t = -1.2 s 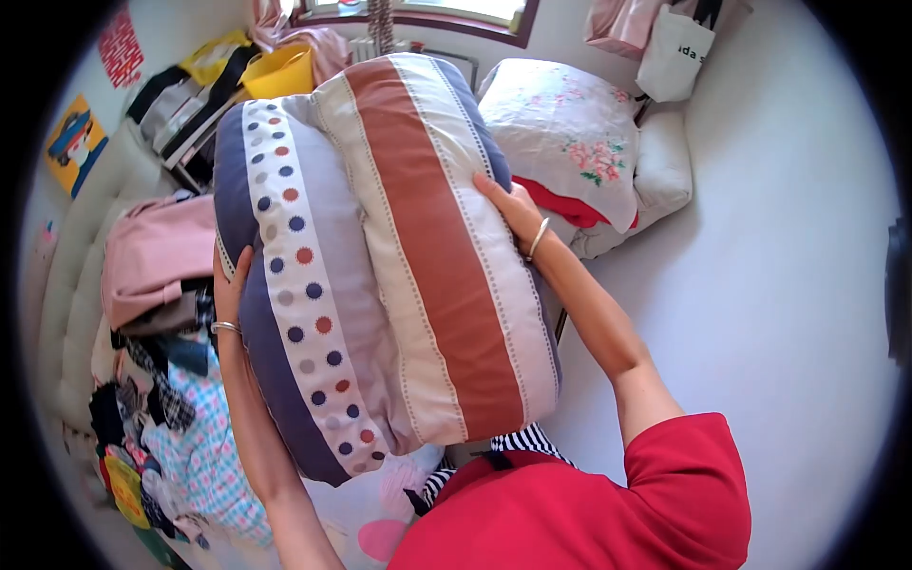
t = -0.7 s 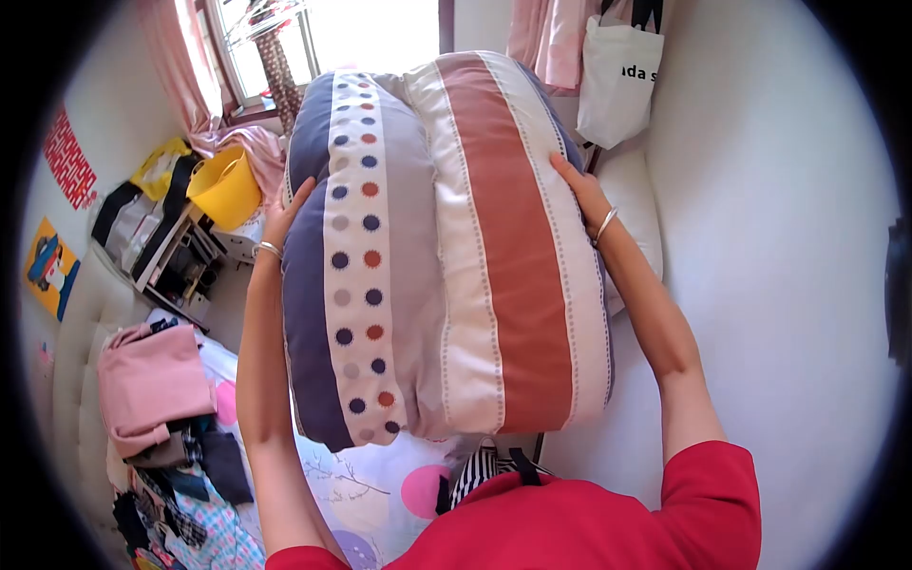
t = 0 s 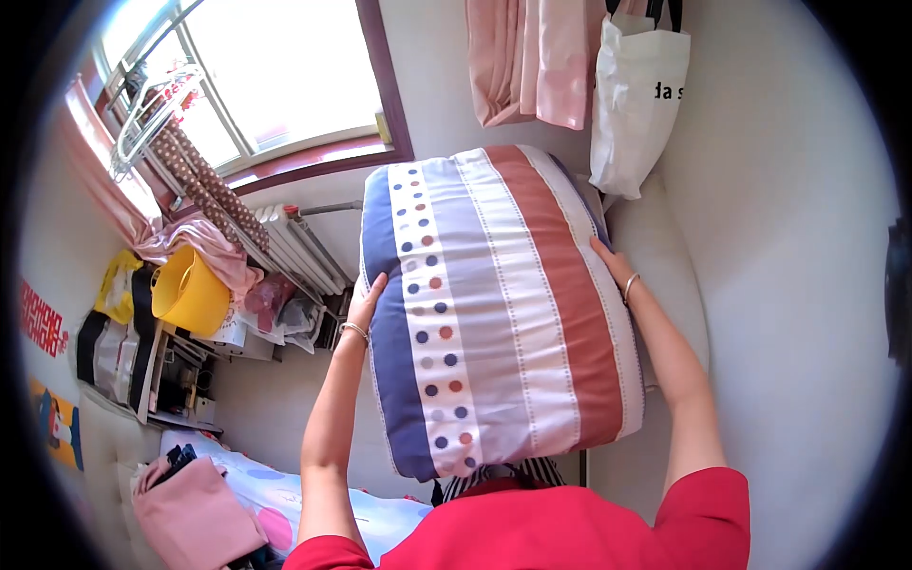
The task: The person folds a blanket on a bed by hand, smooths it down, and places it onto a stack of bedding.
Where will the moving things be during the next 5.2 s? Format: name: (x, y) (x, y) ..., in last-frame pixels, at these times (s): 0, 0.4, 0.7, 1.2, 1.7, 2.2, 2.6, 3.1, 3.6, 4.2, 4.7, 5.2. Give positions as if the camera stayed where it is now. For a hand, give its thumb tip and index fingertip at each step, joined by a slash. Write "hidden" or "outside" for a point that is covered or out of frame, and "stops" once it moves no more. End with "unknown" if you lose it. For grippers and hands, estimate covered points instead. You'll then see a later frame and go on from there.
folded striped and polka-dot blanket: (496, 306) (511, 308) (511, 302) (486, 290) (495, 294) (515, 292) (503, 294) (499, 293) (473, 276) (487, 252) (494, 274) (487, 245)
left hand: (387, 272)/(382, 263) (384, 241)/(383, 241) (426, 254)/(417, 250) (435, 245)/(416, 233) (445, 248)/(415, 239) (395, 215)/(395, 220) (443, 231)/(415, 214) (440, 231)/(413, 216) (432, 230)/(416, 218) (422, 172)/(438, 185) (455, 167)/(465, 172) (519, 195)/(542, 197)
right hand: (590, 238)/(595, 255) (614, 222)/(616, 242) (619, 254)/(630, 271) (538, 227)/(540, 199) (530, 247)/(532, 222) (550, 227)/(556, 201) (548, 248)/(550, 222) (555, 246)/(557, 223) (501, 281)/(512, 258) (566, 377)/(604, 409) (547, 399)/(559, 416) (595, 292)/(635, 296)

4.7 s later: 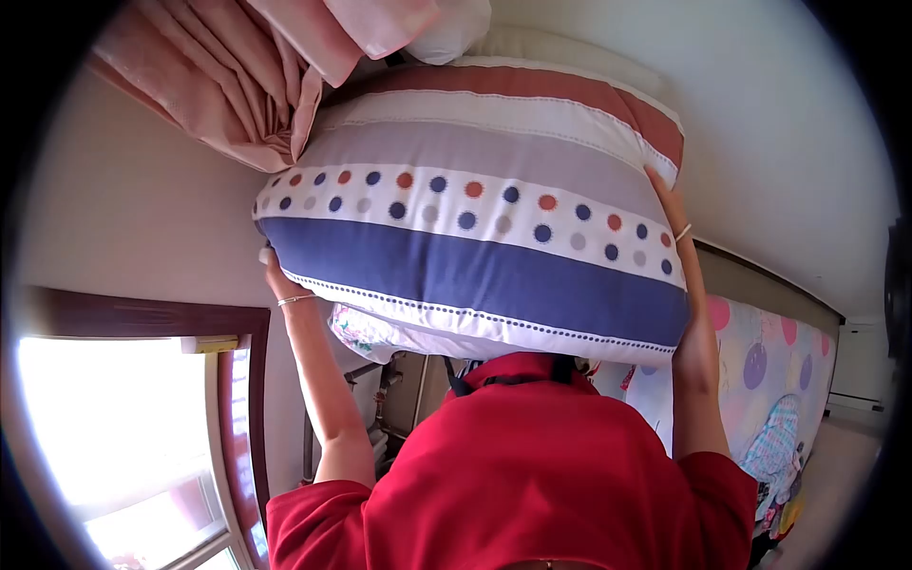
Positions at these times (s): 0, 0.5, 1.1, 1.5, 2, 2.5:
folded striped and polka-dot blanket: (477, 199) (461, 175) (486, 170) (494, 195) (506, 224) (638, 331)
left hand: (282, 246)/(293, 234) (395, 108)/(409, 83) unknown
right hand: (645, 169)/(644, 172) (578, 54)/(590, 22) (556, 117)/(568, 91) (555, 114)/(570, 90) (544, 172)/(552, 141) (651, 311)/(663, 271)

